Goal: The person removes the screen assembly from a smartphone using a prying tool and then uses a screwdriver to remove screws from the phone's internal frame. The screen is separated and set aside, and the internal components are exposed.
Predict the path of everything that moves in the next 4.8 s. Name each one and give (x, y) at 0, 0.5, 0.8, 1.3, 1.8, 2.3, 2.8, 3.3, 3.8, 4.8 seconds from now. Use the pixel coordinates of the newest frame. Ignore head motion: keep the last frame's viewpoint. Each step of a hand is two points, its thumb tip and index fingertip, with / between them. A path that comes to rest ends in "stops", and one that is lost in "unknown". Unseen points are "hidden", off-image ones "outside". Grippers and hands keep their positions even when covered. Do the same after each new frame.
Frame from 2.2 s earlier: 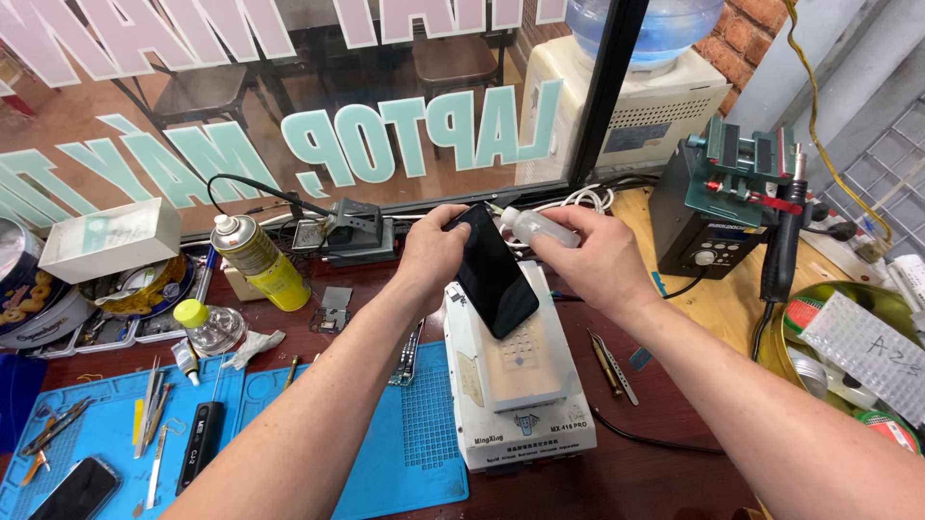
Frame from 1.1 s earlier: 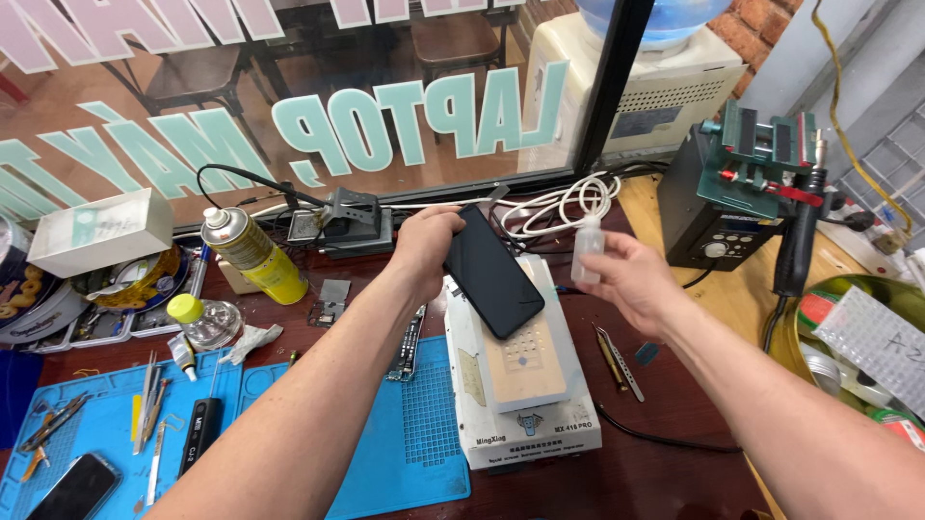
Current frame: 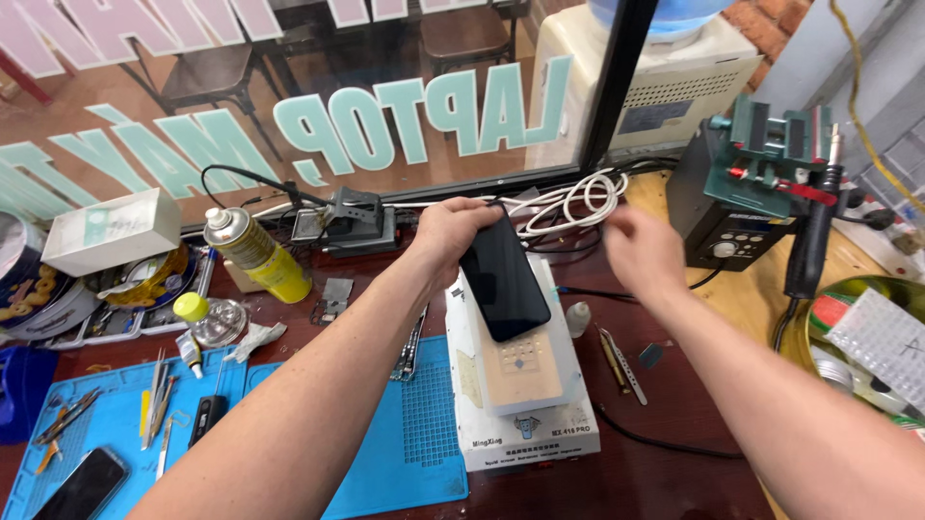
black smartphone: (504, 274) (518, 274) (531, 273) (535, 277) (533, 286) stops
thin metal prying blade: (526, 195) (532, 203) (538, 211) hidden hidden hidden hidden hidden hidden hidden
left hand: (499, 211)/(496, 207) (532, 223)/(517, 210) (556, 256)/(477, 201) (562, 261)/(486, 196) (560, 253)/(479, 199) (531, 245)/(468, 204) (542, 250)/(468, 199) (542, 250)/(476, 210) (542, 249)/(480, 213) (543, 251)/(482, 215)
right hand: (611, 230)/(610, 216) (537, 208)/(537, 206) (542, 219)/(543, 215) (549, 242)/(548, 238) (550, 251)/(550, 248) (550, 281)/(552, 281) (556, 284)/(555, 286) (552, 296)/(555, 301) (555, 296)/(556, 300) (557, 302)/(558, 306)

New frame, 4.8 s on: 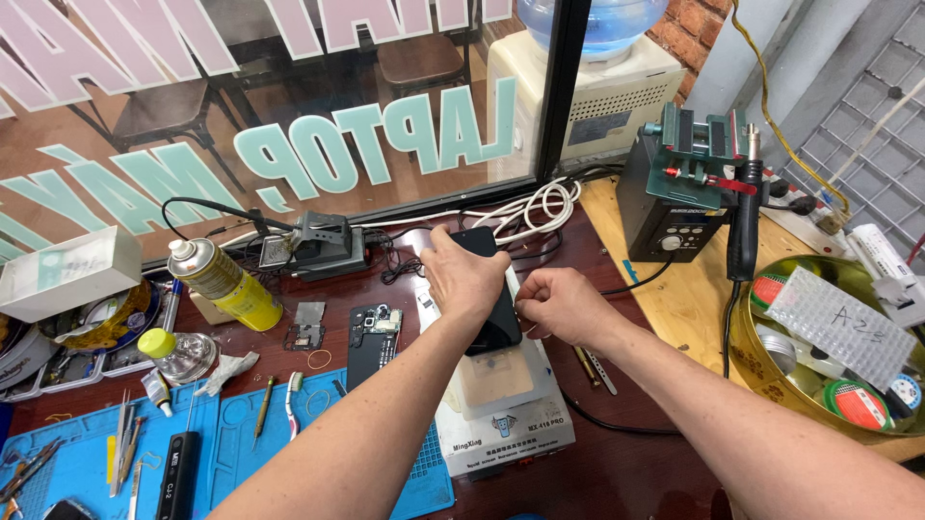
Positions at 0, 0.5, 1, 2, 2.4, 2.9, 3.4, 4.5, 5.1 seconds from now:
black smartphone: (499, 299) (499, 301) (500, 298) (497, 260) (499, 257) (503, 256) (428, 308) (498, 288) (494, 289)
thin metal prying blade: hidden hidden hidden (519, 237) (523, 242) (531, 237) hidden (520, 257) hidden
left hand: (500, 259)/(440, 231) (499, 261)/(439, 233) (504, 245)/(447, 225) (527, 269)/(458, 217) (522, 269)/(469, 209) (520, 273)/(469, 201) (489, 306)/(515, 240) (470, 302)/(487, 263) (478, 288)/(488, 270)
right hand: (518, 306)/(519, 310) (520, 323)/(524, 327) (517, 290)/(519, 295) (520, 245)/(518, 241) (526, 246)/(522, 241) (535, 237)/(532, 229) (533, 284)/(531, 282) (527, 261)/(525, 262) (518, 254)/(520, 255)

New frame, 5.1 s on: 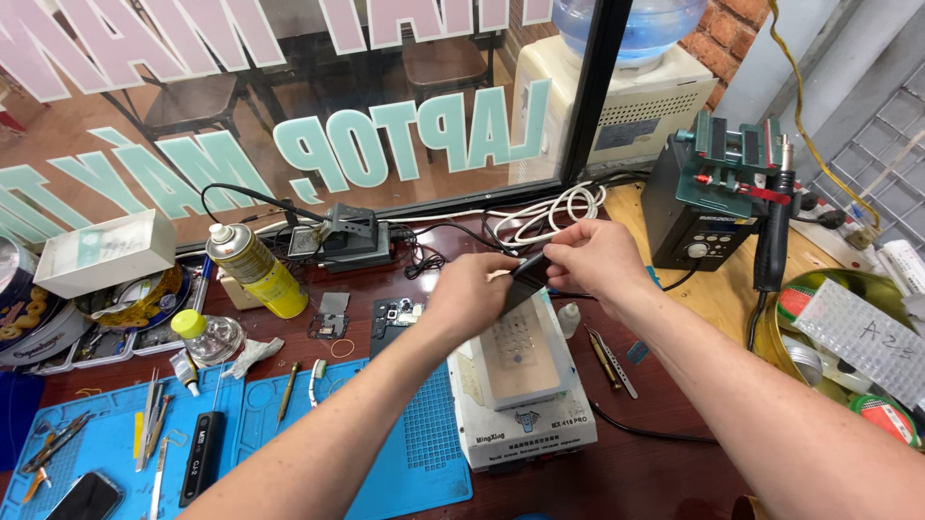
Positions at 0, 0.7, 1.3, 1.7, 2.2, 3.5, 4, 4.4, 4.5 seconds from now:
black smartphone: (523, 280) (505, 284) (492, 286) (487, 294) (487, 295) (508, 283) (523, 282) stops
left hand: (508, 278)/(518, 262) (489, 286)/(500, 262) (472, 288)/(487, 261) (474, 287)/(484, 264) (483, 284)/(491, 267) (470, 285)/(494, 254) (498, 293)/(512, 263) (509, 298)/(514, 266) (513, 296)/(513, 267)
right hand: (548, 248)/(549, 248) (527, 254)/(525, 250) (509, 255)/(510, 251) (484, 269)/(486, 265) (488, 270)/(489, 267) (548, 254)/(542, 252) (547, 255)/(539, 254) stops

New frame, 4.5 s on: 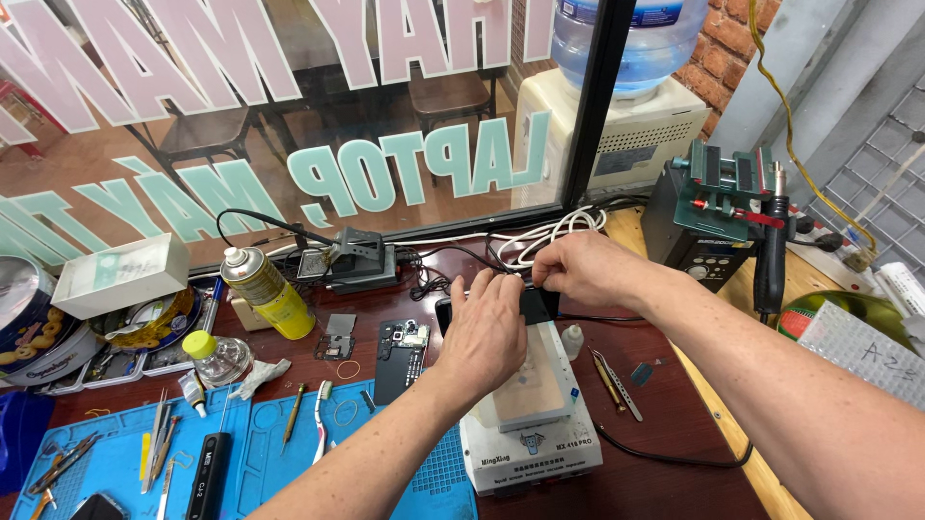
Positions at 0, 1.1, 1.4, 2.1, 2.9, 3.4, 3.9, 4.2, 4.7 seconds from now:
black smartphone: (530, 306) (533, 297) (529, 295) (522, 291) (522, 266) (523, 237) (520, 254) (520, 256) (502, 272)
thin metal prying blade: hidden hidden hidden (546, 315) (550, 281) hidden hidden hidden hidden
left hand: (518, 319)/(518, 291) (515, 306)/(512, 285) (513, 309)/(508, 282) (517, 336)/(508, 258) (521, 299)/(505, 239) (548, 267)/(492, 196) (538, 274)/(512, 223) (539, 267)/(507, 232) (516, 294)/(492, 246)
right hand: (550, 286)/(542, 283) (560, 318)/(561, 310) (549, 321)/(551, 320) (549, 313)/(552, 308) (556, 278)/(554, 270) (562, 233)/(556, 223) (551, 247)/(543, 236) (550, 251)/(547, 237) (537, 286)/(538, 281)

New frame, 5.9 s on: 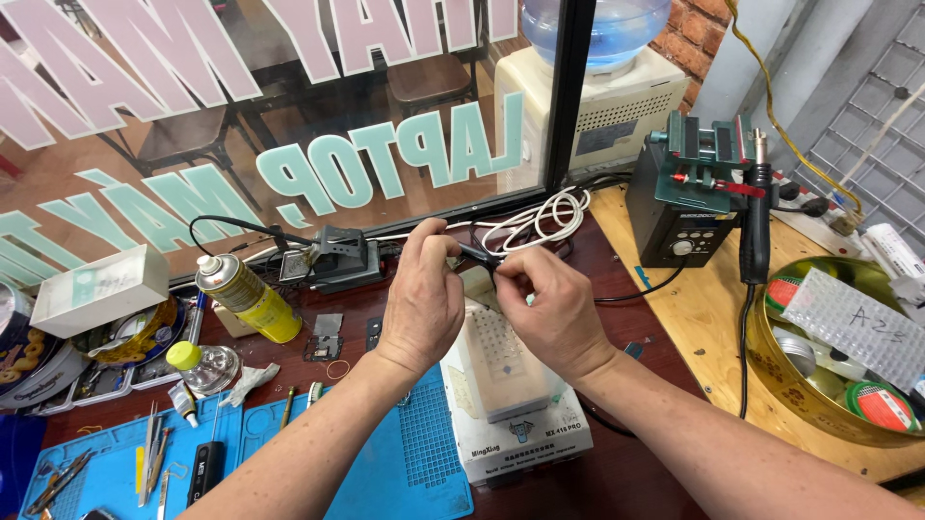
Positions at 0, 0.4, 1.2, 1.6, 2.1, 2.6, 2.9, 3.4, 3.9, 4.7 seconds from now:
black smartphone: (476, 260) (476, 261) (495, 240) (513, 250) (527, 289) (525, 296) (520, 311) (505, 311) (506, 312) (502, 324)
thin metal prying blade: hidden hidden hidden hidden (541, 251) (533, 269) (535, 292) (515, 294) (526, 301) (525, 324)
left hand: (444, 273)/(451, 248) (491, 278)/(459, 230) (524, 257)/(467, 202) (504, 276)/(502, 253) (544, 333)/(515, 230) (506, 306)/(519, 261) (515, 325)/(521, 281) (497, 299)/(502, 289) (500, 310)/(504, 298) (506, 336)/(505, 320)
right hand: (500, 280)/(504, 274) (506, 257)/(509, 246) (531, 235)/(533, 231) (543, 233)/(540, 232) (544, 253)/(545, 243) (538, 278)/(538, 267) (543, 300)/(546, 291) (522, 302)/(524, 289) (534, 302)/(530, 298) (534, 327)/(531, 318)

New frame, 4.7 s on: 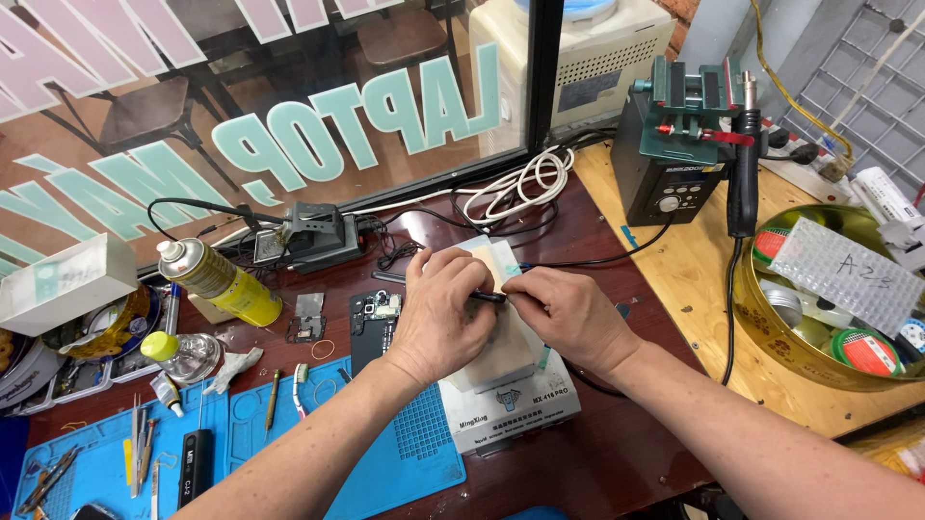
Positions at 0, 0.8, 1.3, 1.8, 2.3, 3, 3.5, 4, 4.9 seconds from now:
thin metal prying blade: (504, 295) (510, 284) (513, 278) (521, 282) (525, 284) (512, 283) hidden hidden (517, 290)
left hand: (486, 308)/(483, 292) (496, 302)/(485, 283) (503, 299)/(489, 275) (505, 303)/(488, 282) (505, 307)/(487, 288) (503, 299)/(487, 279) (504, 297)/(489, 275) (506, 297)/(489, 276) (510, 303)/(488, 278)
right hand: (514, 297)/(510, 288) (514, 287)/(519, 288) (522, 281)/(520, 280) (532, 286)/(532, 284) (539, 290)/(532, 283) (522, 286)/(523, 284) (519, 291)/(521, 290) (518, 287)/(520, 284) (526, 291)/(529, 289)

